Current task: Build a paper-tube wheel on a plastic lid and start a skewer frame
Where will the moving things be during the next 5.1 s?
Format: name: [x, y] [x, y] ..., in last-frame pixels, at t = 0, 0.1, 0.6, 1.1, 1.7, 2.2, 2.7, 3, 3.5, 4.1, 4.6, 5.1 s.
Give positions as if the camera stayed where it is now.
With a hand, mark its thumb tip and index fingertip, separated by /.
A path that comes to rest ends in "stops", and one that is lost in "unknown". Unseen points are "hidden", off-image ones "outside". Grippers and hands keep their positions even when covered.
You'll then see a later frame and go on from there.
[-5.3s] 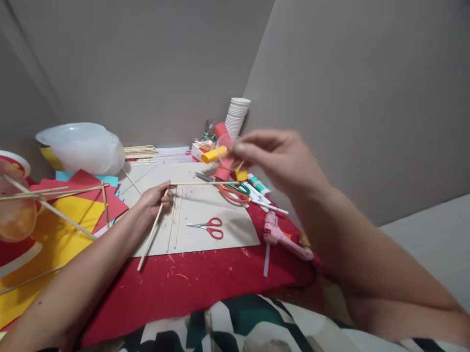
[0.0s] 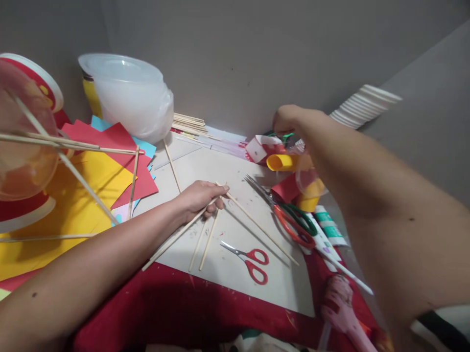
wooden chopstick: [184, 230] [182, 231] [190, 229] [208, 275] [222, 296] [215, 281] [211, 282] [222, 297] [230, 310] [235, 294] [244, 313] [240, 300]
wooden chopstick: [261, 228] [263, 227] [283, 223] [217, 282] [236, 314] [234, 299] [233, 296] [246, 315] [254, 327] [253, 310] [250, 319] [244, 303]
yellow rubber band: hidden hidden [276, 146] [301, 214] [291, 247] [272, 245] [279, 234] [288, 241] [292, 257] [302, 258] [303, 264] [301, 262]
left hand: [228, 188]/[226, 198] [228, 188]/[227, 197] [230, 182]/[235, 188] [271, 201]/[278, 209] [291, 239]/[278, 251] [278, 228]/[270, 249] [276, 230]/[273, 240] [298, 255]/[292, 262] [298, 285]/[303, 285] [292, 263]/[294, 286] [312, 280]/[309, 296] [309, 274]/[313, 293]
right hand: [261, 123]/[266, 119] [261, 108]/[264, 105] [274, 132]/[268, 118] [313, 217]/[294, 194] [313, 251]/[291, 222] [276, 258]/[264, 250] [294, 246]/[272, 235] [298, 239]/[280, 229] [290, 262]/[279, 256] [300, 267]/[295, 256] [303, 275]/[296, 263] [309, 272]/[297, 259]

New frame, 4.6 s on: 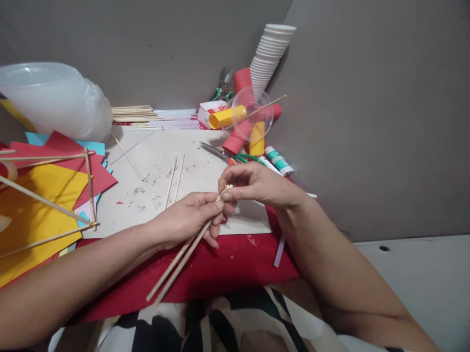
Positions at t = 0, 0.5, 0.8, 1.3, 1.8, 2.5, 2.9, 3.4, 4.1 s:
wooden chopstick: [189, 243] [183, 236] [185, 232] [189, 233] [187, 222] [185, 227] [187, 225] [187, 224] [189, 221]
wooden chopstick: [193, 246] [186, 237] [189, 234] [191, 236] [187, 229] [186, 229] [189, 227] [188, 226] [190, 223]
yellow rubber band: [224, 193] [222, 192] [222, 189] [225, 185] [221, 180] [218, 175] [219, 173] [218, 172] [222, 168]
left hand: [231, 201]/[235, 214] [228, 197]/[235, 211] [226, 194]/[232, 207] [231, 193]/[237, 207] [227, 188]/[222, 176] [224, 185]/[215, 168] [224, 184]/[212, 179] [222, 182]/[211, 172] [223, 179]/[214, 170]
right hand: [221, 199]/[223, 195] [225, 195]/[222, 191] [226, 192]/[222, 187] [229, 186]/[222, 186] [225, 179]/[220, 176] [224, 180]/[226, 180] [228, 179]/[230, 179] [228, 179]/[228, 180] [227, 176]/[237, 182]

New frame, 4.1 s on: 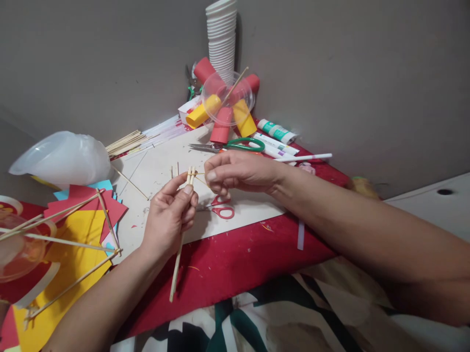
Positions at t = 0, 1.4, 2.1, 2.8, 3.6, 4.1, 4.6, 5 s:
wooden chopstick: [181, 234] [181, 197] [172, 244] [171, 238] [171, 241] [170, 243] [175, 236] [172, 238]
wooden chopstick: [183, 236] [183, 199] [176, 246] [173, 240] [172, 243] [172, 245] [177, 238] [175, 239]
yellow rubber band: [197, 175] [192, 182] [187, 174] [190, 174] [187, 177] [185, 179] [189, 175] [188, 176]
left hand: [199, 186]/[194, 177] [195, 192]/[200, 181] [193, 186]/[185, 177] [191, 184]/[186, 175] [191, 197]/[201, 187] [191, 188]/[190, 178] [190, 186]/[186, 174] [189, 183]/[185, 177]
right hand: [203, 181]/[217, 183] [199, 187]/[196, 188] [196, 184]/[205, 190] [200, 172]/[212, 176] [199, 190]/[196, 192] [199, 186]/[187, 183] [194, 181]/[199, 186] [199, 187]/[205, 191]

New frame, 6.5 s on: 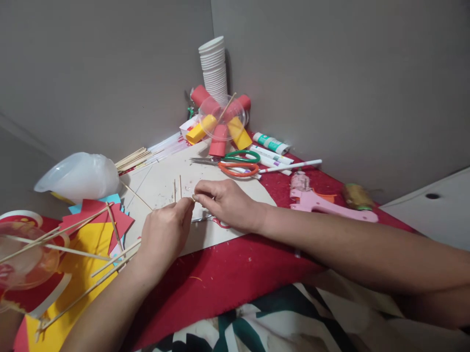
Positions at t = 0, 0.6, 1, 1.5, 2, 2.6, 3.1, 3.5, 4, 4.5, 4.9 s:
wooden chopstick: [141, 240] [172, 243] [178, 247] [179, 248] [180, 255] [188, 233] [188, 239] [185, 246] [188, 240] stops
wooden chopstick: [144, 244] [174, 245] [180, 248] [181, 250] [182, 255] [191, 233] [190, 240] [187, 248] [191, 241] stops
yellow rubber band: [193, 198] [193, 196] [192, 194] [192, 192] hidden hidden hidden hidden [201, 182] [197, 182] [196, 182]
left hand: [189, 208]/[189, 208] [199, 191]/[200, 190] [197, 192]/[194, 191] [193, 196]/[193, 200] [198, 198]/[197, 203] [210, 201]/[201, 199] [207, 203]/[204, 203] [204, 204]/[202, 206] stops
right hand: [197, 197]/[200, 204] [195, 189]/[196, 191] [194, 194]/[186, 193] [192, 185]/[192, 185] [187, 195]/[197, 199] [194, 173]/[205, 181] [193, 178]/[201, 186] [191, 184]/[203, 191] [195, 181]/[202, 186] [191, 186]/[203, 193] [192, 184]/[200, 191]

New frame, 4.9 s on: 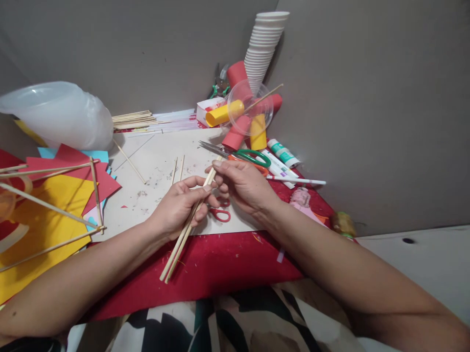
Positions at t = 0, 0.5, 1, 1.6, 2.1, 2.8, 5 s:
wooden chopstick: [189, 219] [191, 217] [199, 212] [192, 218] [181, 209] [159, 226] [150, 214]
wooden chopstick: [192, 221] [195, 219] [202, 214] [205, 221] [209, 214] [251, 217] [207, 143]
yellow rubber band: [214, 162] [212, 162] [210, 165] [214, 161] [214, 156] [200, 171] [157, 157]
left hand: [217, 188]/[215, 189] [212, 187]/[212, 190] [209, 187]/[211, 196] [207, 182]/[211, 199] [203, 176]/[207, 186] [200, 171]/[200, 178] [159, 154]/[166, 156]
right hand: [212, 162]/[211, 173] [209, 168]/[211, 178] [201, 179]/[213, 188] [203, 172]/[212, 185] [205, 168]/[209, 175] [200, 181]/[209, 185] unknown

